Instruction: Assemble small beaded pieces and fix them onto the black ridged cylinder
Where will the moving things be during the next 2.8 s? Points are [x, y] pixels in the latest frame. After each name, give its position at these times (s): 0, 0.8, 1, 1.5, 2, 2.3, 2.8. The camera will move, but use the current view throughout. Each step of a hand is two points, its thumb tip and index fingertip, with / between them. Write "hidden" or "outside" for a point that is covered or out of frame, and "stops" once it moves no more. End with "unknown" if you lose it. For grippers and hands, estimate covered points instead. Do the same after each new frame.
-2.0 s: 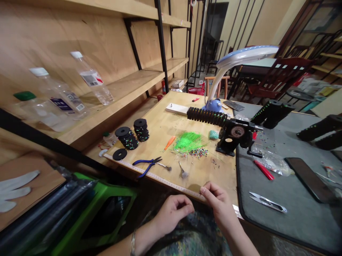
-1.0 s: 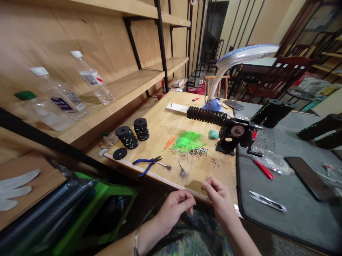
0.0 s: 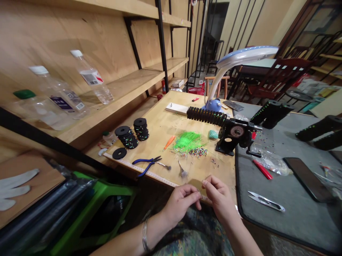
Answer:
thin beaded fishing line: [201, 191] [203, 185] [203, 185] [203, 183] [206, 180] stops
left hand: [202, 193]/[201, 200] [204, 192]/[204, 199] [202, 195]/[202, 203] [201, 205]/[203, 201] [209, 189]/[209, 191] [207, 188]/[207, 192] [206, 194]/[206, 199]
right hand: [202, 179]/[205, 189] [206, 170]/[203, 175] [206, 167]/[205, 173] [206, 167]/[204, 173] [207, 165]/[206, 172] [206, 165]/[206, 172] [210, 163]/[210, 169]

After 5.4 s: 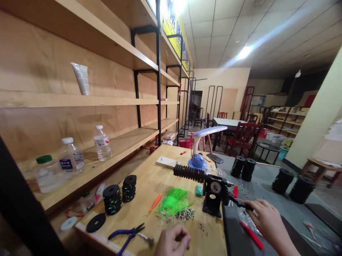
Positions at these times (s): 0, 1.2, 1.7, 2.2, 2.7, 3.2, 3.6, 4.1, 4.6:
black ridged cylinder: [189, 173] [191, 167] [192, 154] [192, 154] [192, 154] [192, 154] [192, 154] [192, 154] [188, 173]
black winder crank handle: [246, 206] [237, 192] [233, 189] stops
thin beaded fishing line: hidden [196, 180] [196, 178] [194, 168] [193, 182] [193, 189] [192, 199] [191, 208] [193, 201]
right hand: [248, 208]/[243, 203] [236, 194]/[233, 191] [238, 194]/[237, 189] [220, 200]/[218, 194] [191, 188]/[189, 184] [190, 195]/[186, 198] [191, 199]/[188, 207] [191, 211]/[190, 223] [240, 197]/[235, 191]

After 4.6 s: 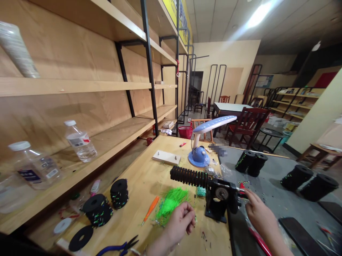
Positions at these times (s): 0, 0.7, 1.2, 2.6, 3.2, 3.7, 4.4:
black winder crank handle: [243, 191] [238, 194] [238, 194] [238, 194] [243, 194] [243, 203] [246, 221]
thin beaded fishing line: [194, 212] [194, 211] [194, 211] [194, 210] [194, 211] [196, 194] [197, 187]
left hand: [198, 209]/[193, 214] [198, 209]/[195, 214] [198, 210]/[194, 215] [198, 209]/[194, 214] [198, 210]/[194, 215] [198, 194]/[196, 199] [197, 188]/[197, 194]
right hand: [248, 200]/[242, 191] [208, 181]/[197, 173] [200, 172]/[194, 166] [210, 160]/[209, 162] [243, 198]/[237, 194] [244, 208]/[238, 208] [250, 223]/[243, 219]

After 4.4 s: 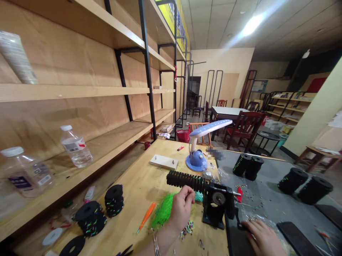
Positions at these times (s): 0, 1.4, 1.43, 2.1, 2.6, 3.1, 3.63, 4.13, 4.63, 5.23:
black winder crank handle: [244, 227] [248, 230] [247, 230] [251, 228] stops
thin beaded fishing line: [193, 191] [193, 191] [193, 191] [193, 189] [194, 189] [193, 190] [192, 182] [195, 182] [196, 180] [198, 180]
left hand: [193, 193]/[194, 199] [193, 193]/[195, 199] [193, 193]/[195, 199] [192, 190]/[194, 197] [192, 192]/[195, 198] [191, 194]/[194, 199] [188, 182]/[192, 185] [196, 179]/[195, 179] stops
right hand: [247, 229]/[241, 224] [249, 234]/[246, 227] [249, 234]/[246, 227] [251, 235]/[248, 225] [213, 186]/[213, 182] [196, 172]/[196, 178] [196, 182]/[197, 188] [195, 184]/[195, 188] [197, 182]/[196, 187] [203, 185]/[202, 188]

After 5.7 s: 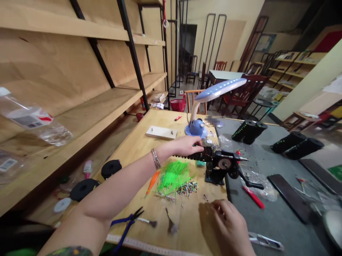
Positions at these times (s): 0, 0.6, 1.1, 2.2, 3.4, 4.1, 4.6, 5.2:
right hand: [213, 206]/[212, 207] [210, 205]/[208, 209] [215, 168]/[214, 171] [205, 149]/[206, 153] [207, 155]/[208, 155] [204, 155]/[202, 155] [201, 154]/[199, 153] [211, 161]/[212, 160]

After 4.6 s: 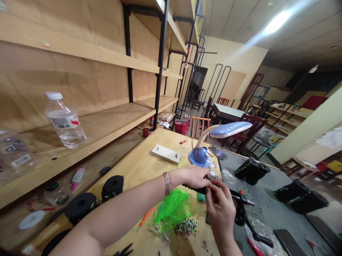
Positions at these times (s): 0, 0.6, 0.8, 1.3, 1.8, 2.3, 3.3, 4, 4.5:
left hand: [213, 184]/[209, 181] [212, 185]/[209, 180] [211, 184]/[209, 181] [212, 184]/[209, 180] [215, 183]/[209, 180] [214, 186]/[209, 180] [210, 170]/[211, 170] [197, 220]/[197, 228] [201, 193]/[203, 186]
right hand: [209, 188]/[207, 186] [218, 199]/[219, 196] [216, 196]/[218, 191] [215, 191]/[214, 192] [211, 190]/[210, 191] [211, 190]/[209, 190] [222, 198]/[223, 184] [217, 207]/[216, 194] [214, 217]/[213, 202]

